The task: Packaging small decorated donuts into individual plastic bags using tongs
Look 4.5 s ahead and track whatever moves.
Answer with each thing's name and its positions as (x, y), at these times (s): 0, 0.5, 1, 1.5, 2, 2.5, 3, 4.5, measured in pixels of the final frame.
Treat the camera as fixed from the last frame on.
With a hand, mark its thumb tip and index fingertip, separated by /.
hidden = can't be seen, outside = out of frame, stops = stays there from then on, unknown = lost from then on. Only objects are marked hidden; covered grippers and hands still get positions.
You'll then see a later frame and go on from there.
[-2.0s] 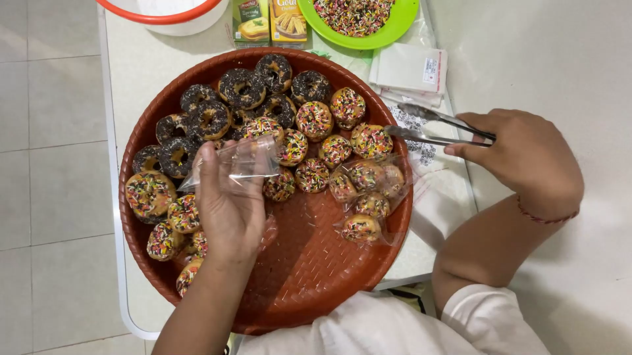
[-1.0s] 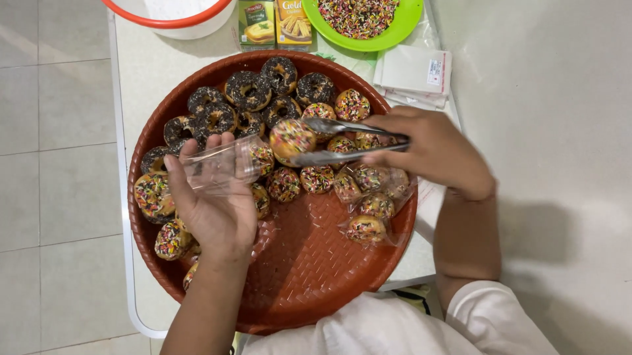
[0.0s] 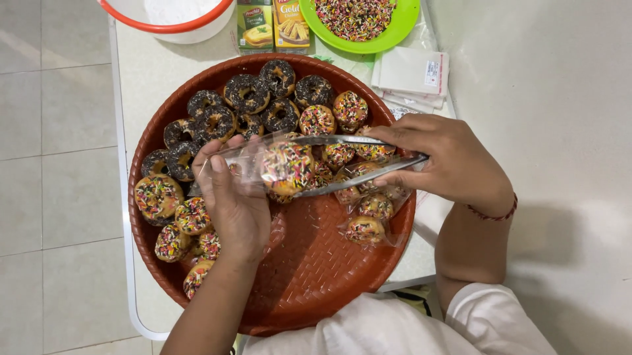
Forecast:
metal tongs: (357, 165) (357, 155) (360, 146) (353, 147) (353, 146) (343, 150) (341, 252) (322, 274)
rainbow sprinkle donut: (286, 167) (287, 157) (294, 149) (286, 150) (275, 146) (259, 146) (240, 147) hidden
clear plastic bag: (242, 168) (248, 164) (270, 148) (265, 150) (266, 143) (274, 147) (255, 147) hidden
left hand: (215, 162)/(216, 148) (233, 158)/(205, 134) (268, 161)/(239, 128) (271, 161)/(240, 141) (278, 163)/(245, 142) (285, 166)/(259, 145) (271, 164)/(233, 143) (353, 220)/(385, 201)
right hand: (380, 183)/(365, 132) (381, 174)/(373, 125) (383, 163)/(375, 119) (376, 165)/(366, 122) (376, 165)/(373, 126) (357, 169)/(356, 132) (356, 266)/(347, 233) (326, 256)/(322, 232)

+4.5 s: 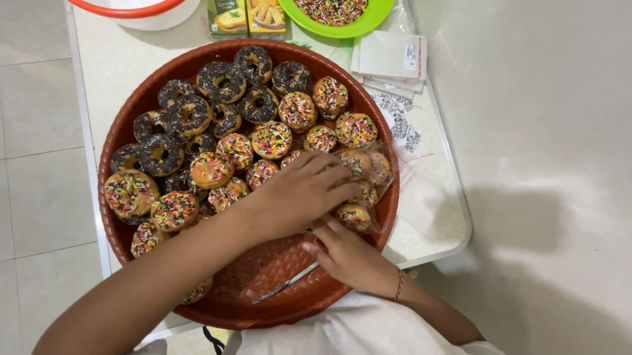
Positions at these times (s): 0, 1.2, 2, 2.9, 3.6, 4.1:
clear plastic bag: hidden (408, 198) (299, 138) (303, 162) (308, 184) (305, 187)
left hand: (330, 208)/(360, 187) (310, 203)/(311, 200) (340, 206)/(327, 150) (299, 163)/(299, 152) (312, 172)/(311, 167) (296, 162)/(311, 167)
right hand: (305, 246)/(300, 222) (415, 194)/(414, 198) (302, 188)/(313, 186) (311, 152)/(311, 150) (343, 149)/(324, 169) (328, 181)/(309, 182)

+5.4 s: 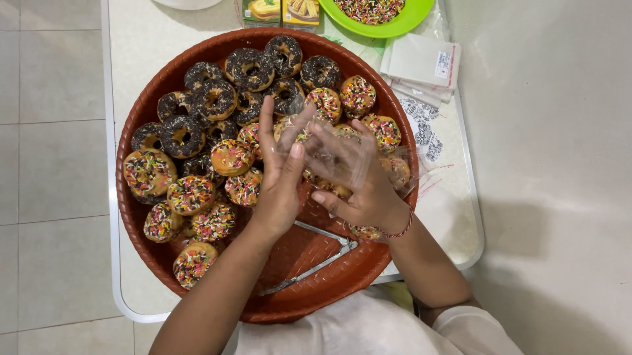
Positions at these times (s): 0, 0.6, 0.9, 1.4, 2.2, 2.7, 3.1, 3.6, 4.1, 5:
metal tongs: (316, 252) (316, 252) (316, 252) (316, 252) (302, 255) (316, 250) (442, 154) (393, 113) (399, 177) (363, 157)
rainbow sprinkle donut: (357, 95) (357, 95) (357, 95) (357, 95) (357, 95) (357, 95) (357, 95) (357, 95) (330, 163) (300, 140)
clear plastic bag: (328, 148) (332, 148) (324, 149) (325, 159) (278, 149) (279, 149) (265, 146) (260, 141) (258, 142) (268, 145)
left hand: (297, 145)/(266, 99) (303, 152)/(285, 105) (314, 158)/(279, 102) (315, 158)/(298, 124) (248, 139)/(245, 128) (235, 140)/(233, 129) (227, 138)/(225, 128) (221, 135)/(219, 126) (214, 136)/(215, 125) (258, 146)/(231, 122)
right hand: (310, 197)/(299, 159) (310, 190)/(304, 144) (309, 201)/(300, 155) (305, 209)/(294, 157) (321, 281)/(304, 249) (324, 273)/(318, 233) (439, 184)/(461, 142) (400, 138)/(413, 111) (409, 206)/(408, 162) (378, 180)/(376, 144)

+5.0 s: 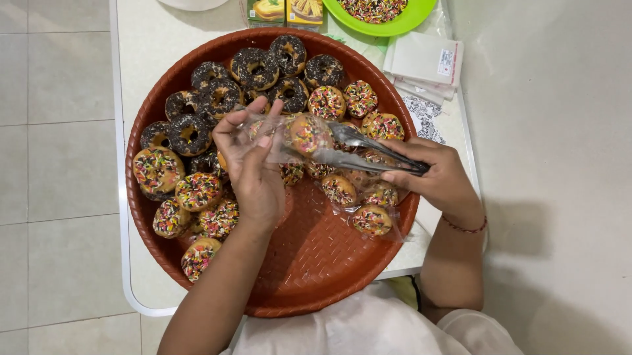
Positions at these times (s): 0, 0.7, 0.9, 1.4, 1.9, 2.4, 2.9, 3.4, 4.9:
metal tongs: (369, 153) (362, 146) (363, 145) (367, 145) (366, 147) (369, 149) (371, 155) (381, 152) (382, 112)
rainbow sprinkle donut: (307, 135) (312, 129) (311, 129) (299, 126) (300, 128) (289, 127) (294, 127) (288, 125) (374, 235)
clear plastic bag: (276, 140) (291, 126) (290, 127) (283, 126) (295, 123) (293, 122) (305, 126) (300, 125) (379, 235)
left hand: (267, 140)/(240, 118) (294, 139)/(262, 97) (311, 137)/(258, 96) (299, 135)/(244, 106) (317, 139)/(276, 105) (290, 127)/(270, 108) (309, 135)/(286, 112) (308, 135)/(281, 115) (315, 159)/(309, 123)
right hand: (384, 175)/(382, 139) (376, 171)/(384, 134) (374, 172)/(384, 133) (380, 172)/(388, 135) (381, 173)/(388, 138) (383, 172)/(389, 138) (380, 174)/(383, 148) (392, 173)/(394, 146) (399, 237)/(385, 235)

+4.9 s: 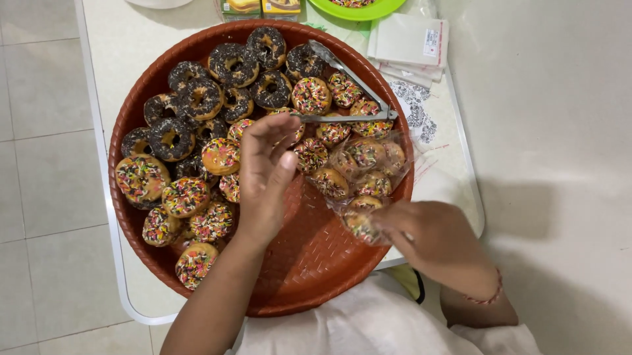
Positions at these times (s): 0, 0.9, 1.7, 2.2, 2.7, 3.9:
clear plastic bag: hidden (428, 193) (342, 150) (299, 133) (319, 154) (315, 156)
left hand: (291, 154)/(284, 118) (286, 149)/(278, 128) (328, 193)/(328, 132) (286, 141)/(292, 136) (313, 150)/(304, 151) (304, 150)/(319, 142)
right hand: (389, 226)/(375, 225) (428, 190)/(446, 195) (351, 148)/(346, 137) (350, 110)/(344, 96) (326, 160)/(328, 147) (327, 159)/(331, 153)

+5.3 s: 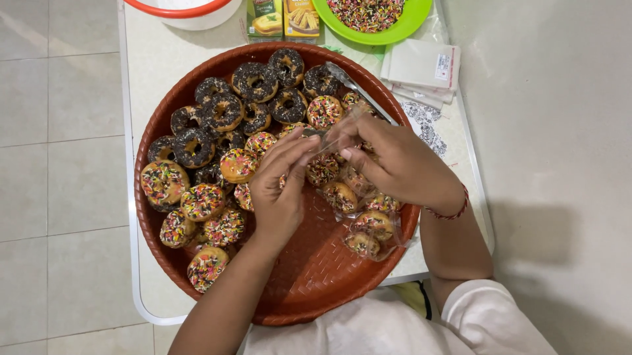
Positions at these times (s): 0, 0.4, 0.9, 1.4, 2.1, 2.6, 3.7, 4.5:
clear plastic bag: (336, 140) (346, 140) (346, 144) (341, 156) (313, 159) (306, 150) (299, 149) (293, 142)
left hand: (305, 154)/(317, 139) (306, 159)/(319, 144) (300, 162)/(321, 149) (291, 161)/(320, 155) (270, 169)/(253, 115) (268, 153)/(261, 114) (275, 139)/(275, 125) (268, 138)/(263, 127)
right hand: (342, 149)/(338, 143) (336, 166)/(327, 143) (344, 163)/(321, 137) (327, 180)/(322, 165) (315, 176)/(295, 162) (310, 187)/(279, 152) (312, 201)/(293, 159) (357, 141)/(359, 73)

